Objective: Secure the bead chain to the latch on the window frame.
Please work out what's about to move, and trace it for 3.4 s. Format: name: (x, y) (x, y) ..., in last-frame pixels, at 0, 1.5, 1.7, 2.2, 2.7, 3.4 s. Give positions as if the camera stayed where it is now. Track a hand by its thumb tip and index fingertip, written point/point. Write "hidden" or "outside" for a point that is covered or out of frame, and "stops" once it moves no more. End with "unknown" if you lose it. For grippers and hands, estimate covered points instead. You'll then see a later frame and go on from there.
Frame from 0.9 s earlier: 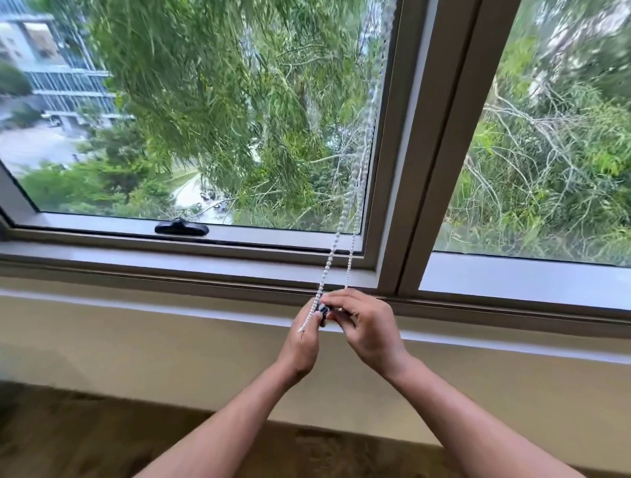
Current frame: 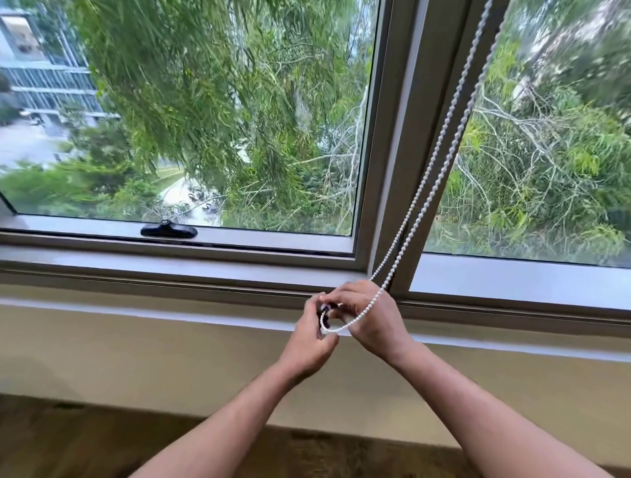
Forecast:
white bead chain: (434, 177) (375, 162) (374, 160) (397, 157) (389, 152) (384, 150)
small black chain clip: (324, 315) (335, 329) (342, 332) (352, 331) (359, 331) (365, 337)
left hand: (331, 333)/(330, 300) (336, 337)/(343, 332) (333, 335)/(343, 324) (355, 313)/(353, 316) (359, 314)/(359, 315) (361, 318)/(363, 317)
right hand: (334, 311)/(323, 300) (337, 332)/(339, 320) (344, 330)/(343, 321) (358, 329)/(354, 316) (365, 315)/(361, 319) (369, 319)/(363, 321)

